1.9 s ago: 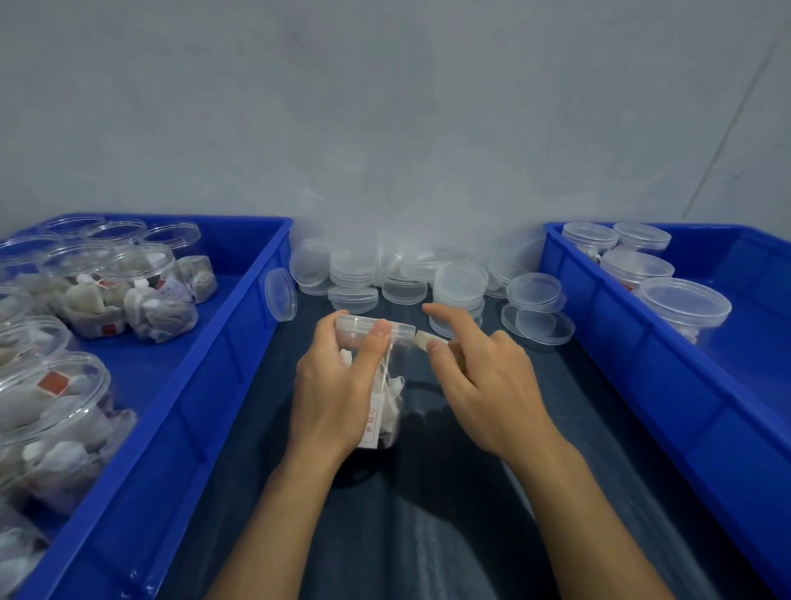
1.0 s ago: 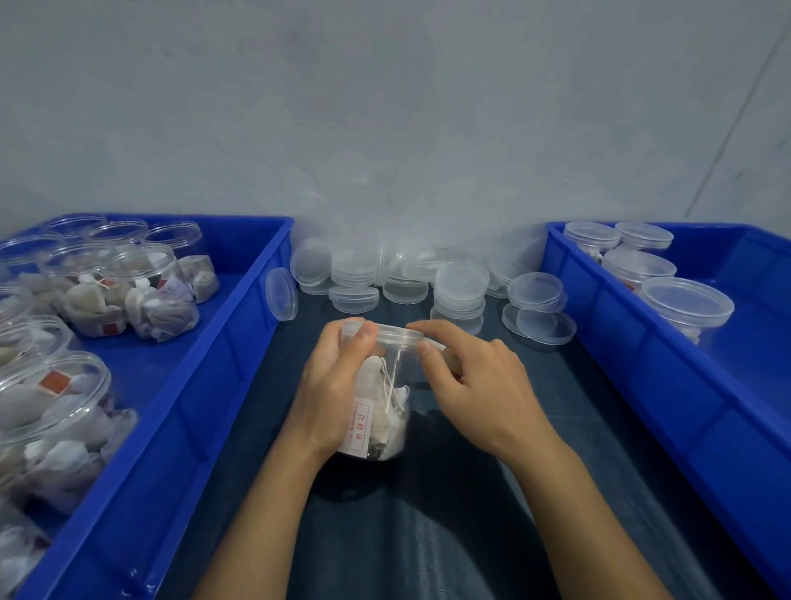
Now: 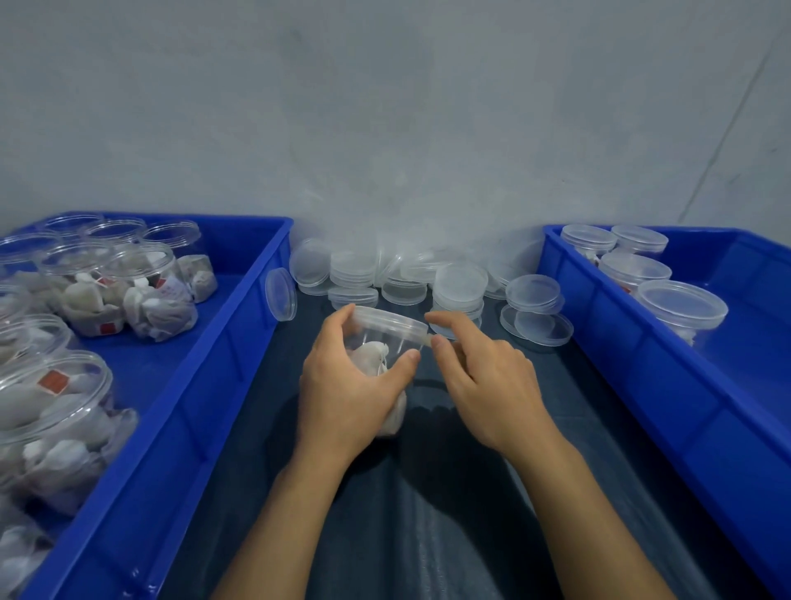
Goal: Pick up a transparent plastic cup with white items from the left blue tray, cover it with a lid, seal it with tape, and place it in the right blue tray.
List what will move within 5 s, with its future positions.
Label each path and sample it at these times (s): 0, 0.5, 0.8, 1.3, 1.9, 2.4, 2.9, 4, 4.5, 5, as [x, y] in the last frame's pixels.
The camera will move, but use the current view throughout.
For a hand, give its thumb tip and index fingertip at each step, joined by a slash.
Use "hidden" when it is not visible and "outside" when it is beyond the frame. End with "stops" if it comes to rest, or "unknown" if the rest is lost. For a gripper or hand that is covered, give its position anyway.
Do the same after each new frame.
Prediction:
clear lidded cup of white sachets: [381, 369] [388, 377] [391, 378] [378, 380] [387, 388] [388, 386] [376, 384] [386, 392] [381, 363] [372, 363]
roll of clear tape: [450, 346] [461, 344] [464, 352] [444, 347] [465, 354] [460, 357] [453, 357] [460, 360] [438, 375] [436, 364]
left hand: [412, 353]/[354, 304] [416, 358]/[370, 313] [418, 359]/[380, 318] [396, 335]/[361, 320] [389, 334]/[382, 337] [387, 324]/[364, 308] [377, 324]/[355, 307] [391, 334]/[378, 320] [423, 354]/[364, 297] [425, 350]/[354, 296]
right hand: [438, 337]/[424, 317] [439, 337]/[433, 322] [439, 337]/[429, 324] [431, 341]/[417, 316] [437, 338]/[431, 321] [428, 339]/[424, 329] [434, 349]/[418, 324] [436, 349]/[436, 341] [424, 363]/[428, 394] [433, 355]/[456, 390]

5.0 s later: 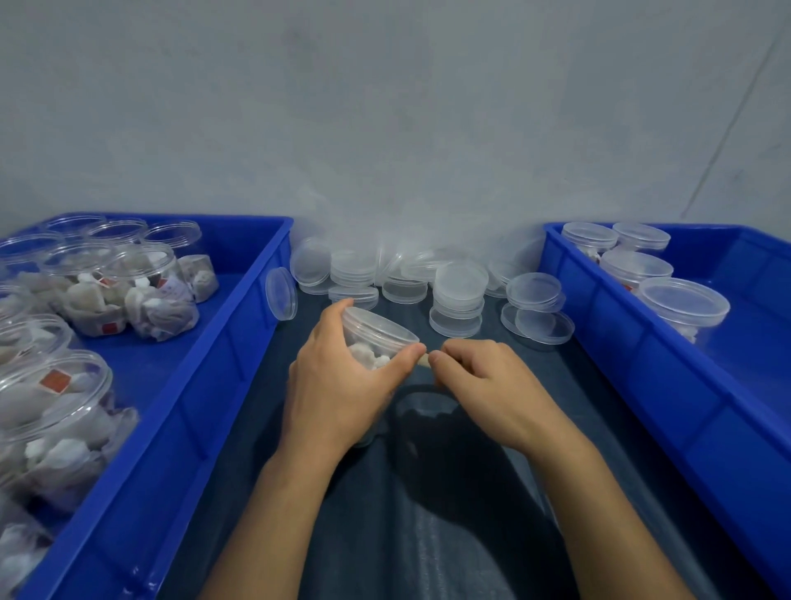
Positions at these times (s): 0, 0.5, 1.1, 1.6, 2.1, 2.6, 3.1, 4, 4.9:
clear lidded cup of white sachets: [371, 361] [370, 362] [374, 394] [382, 382] [398, 384] [403, 384] [403, 386] [410, 384] [558, 305]
roll of clear tape: [435, 362] [436, 359] [453, 360] [449, 371] [452, 380] stops
left hand: [424, 348]/[353, 295] [423, 354]/[360, 311] [392, 339]/[388, 350] [362, 316]/[406, 343] [391, 325]/[388, 335] [399, 326]/[388, 324] [397, 330]/[391, 330] [402, 336]/[394, 328] [533, 313]/[476, 260]
right hand: [432, 353]/[455, 388] [424, 352]/[450, 384] [440, 351]/[469, 380] [438, 363]/[470, 390] [444, 351]/[438, 359] [421, 334]/[434, 321] [418, 334]/[435, 329] [433, 324]/[439, 329] [484, 261]/[505, 214]

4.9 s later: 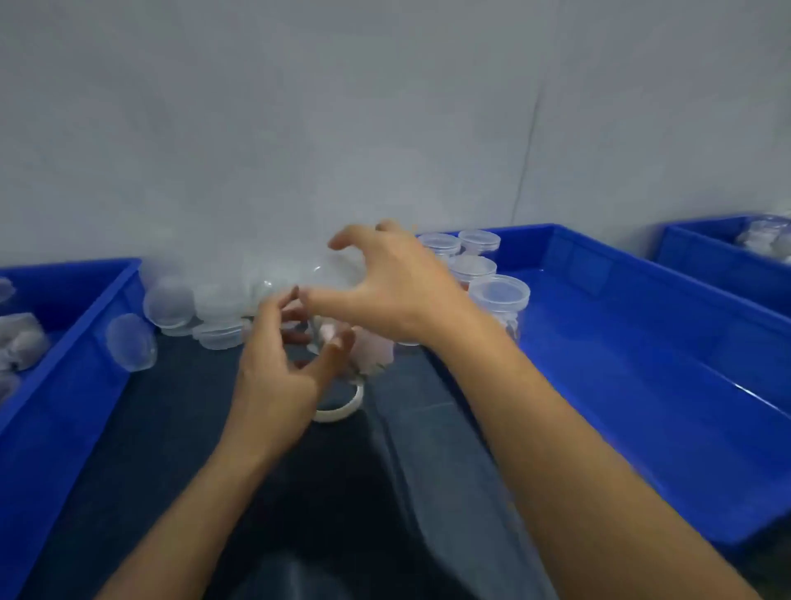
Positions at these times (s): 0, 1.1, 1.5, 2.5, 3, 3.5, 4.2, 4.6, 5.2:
clear lidded cup of white sachets: [351, 322] [537, 356] [535, 339] stops
clear cup of white sachets: outside outside outside outside outside outside [219, 371] [231, 371] [231, 371]
left hand: [350, 329]/[307, 286] [526, 341]/[508, 307] [376, 345]/[379, 339] [109, 378]/[86, 349] unknown
right hand: [299, 289]/[325, 242] [502, 327]/[530, 307] [355, 328]/[366, 326] [17, 323]/outside outside [10, 236]/outside [221, 370]/[206, 358] [331, 320]/[328, 299] [332, 296]/[331, 300]

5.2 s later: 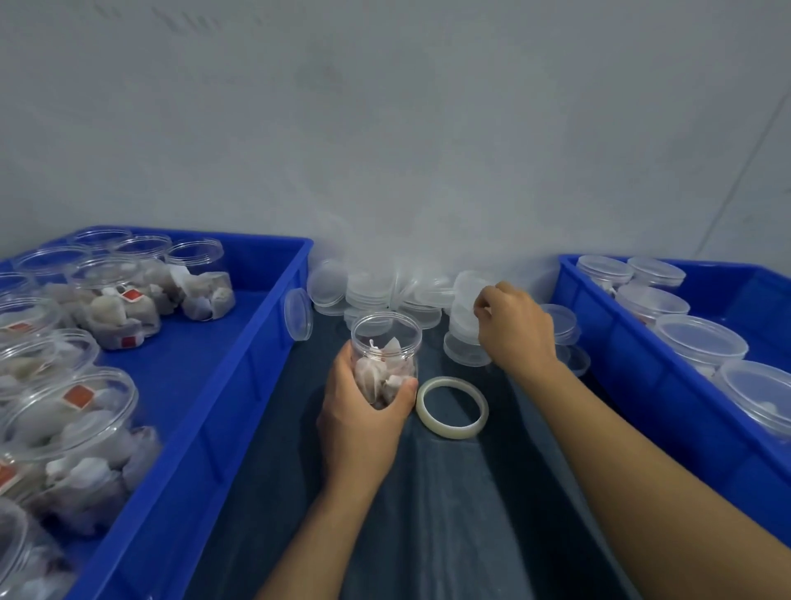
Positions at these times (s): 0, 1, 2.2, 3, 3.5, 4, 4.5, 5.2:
clear cup of white sachets: [386, 361] [385, 365] [389, 360] [416, 383] [424, 390] [409, 382] [416, 380] [409, 389]
translucent round plastic lid: [476, 292] [388, 329] [400, 311] [433, 328] [431, 328] [414, 322] [431, 325] [421, 317]
left hand: [413, 382]/[369, 343] [399, 366]/[351, 320] [422, 377]/[357, 331] [423, 386]/[399, 338] [411, 375]/[408, 354] [386, 360]/[400, 355] [438, 384]/[401, 337] [378, 349]/[442, 365]
right hand: [487, 307]/[484, 310] [405, 294]/[393, 297] [393, 333]/[382, 297] [416, 321]/[405, 310] [417, 324]/[408, 312] [440, 279]/[425, 290] [410, 320]/[408, 308] [413, 299]/[394, 315]

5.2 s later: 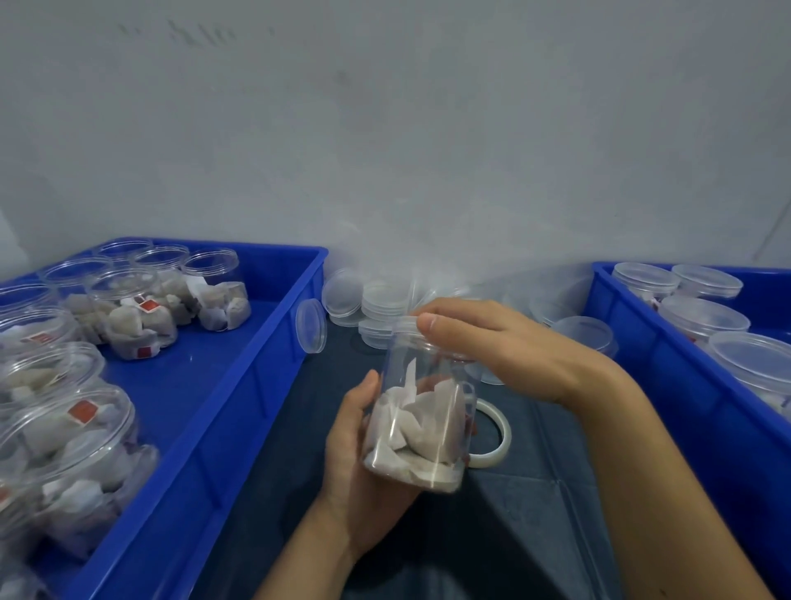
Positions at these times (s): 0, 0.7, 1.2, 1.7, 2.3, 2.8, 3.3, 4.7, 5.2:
roll of clear tape: [476, 433] [476, 433] [476, 433] [476, 433] [476, 433] [476, 433] [476, 433] [499, 400] [490, 377]
clear cup of white sachets: [421, 411] [436, 396] [413, 387] [419, 391] [423, 394] [424, 392] [412, 386] [396, 385] [396, 394]
translucent round plastic lid: [433, 334] [451, 359] [422, 350] [438, 365] [444, 369] [439, 359] [423, 350] [396, 352] [395, 358]
left hand: [385, 369]/[457, 386] [473, 433]/[419, 353] [461, 422]/[394, 348] [450, 425]/[393, 346] [452, 436]/[406, 353] [454, 431]/[398, 349] [451, 417]/[384, 352] [438, 409]/[352, 345] [449, 399]/[440, 366]
right hand: [420, 315]/[402, 332] [440, 375]/[424, 322] [409, 385]/[403, 304] [431, 423]/[392, 329] [435, 428]/[406, 338] [418, 385]/[402, 329] [401, 372]/[388, 320] [487, 422]/[489, 424] [482, 415]/[477, 421]

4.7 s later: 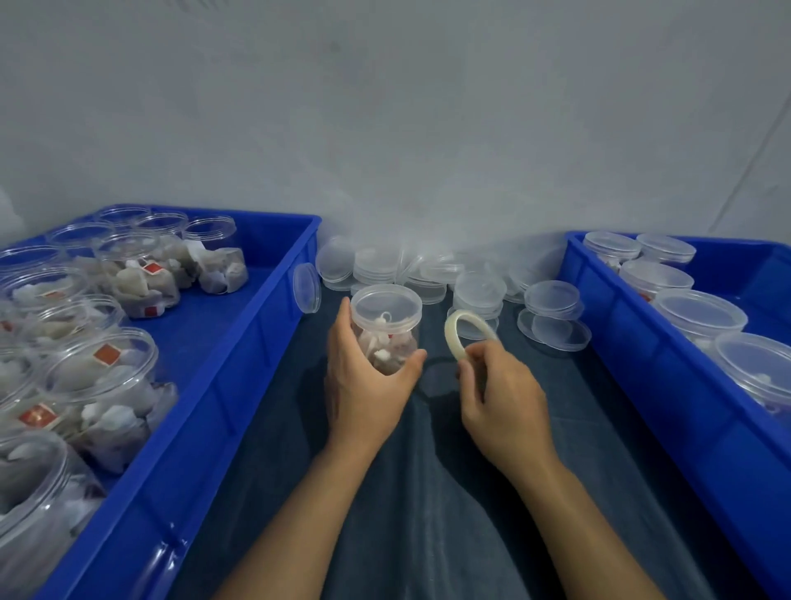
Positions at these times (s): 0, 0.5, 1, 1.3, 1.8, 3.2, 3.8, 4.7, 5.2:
roll of clear tape: [473, 341] [465, 318] [458, 317] [458, 319] [457, 321] [469, 321] [464, 338] [468, 330] [463, 335]
left hand: [422, 353]/[347, 299] [431, 341]/[424, 314] [419, 335]/[415, 334] [414, 335]/[410, 334] [417, 334]/[415, 338] [418, 337]/[413, 343] [393, 353]/[392, 360] [371, 340]/[372, 350] [364, 339]/[366, 349]
right hand: [464, 364]/[465, 366] [459, 354]/[454, 359] [468, 353]/[459, 360] [470, 351]/[461, 357] [470, 353]/[462, 359] [474, 349]/[470, 352] [438, 361]/[436, 335] [423, 336]/[425, 310] [418, 335]/[417, 306]

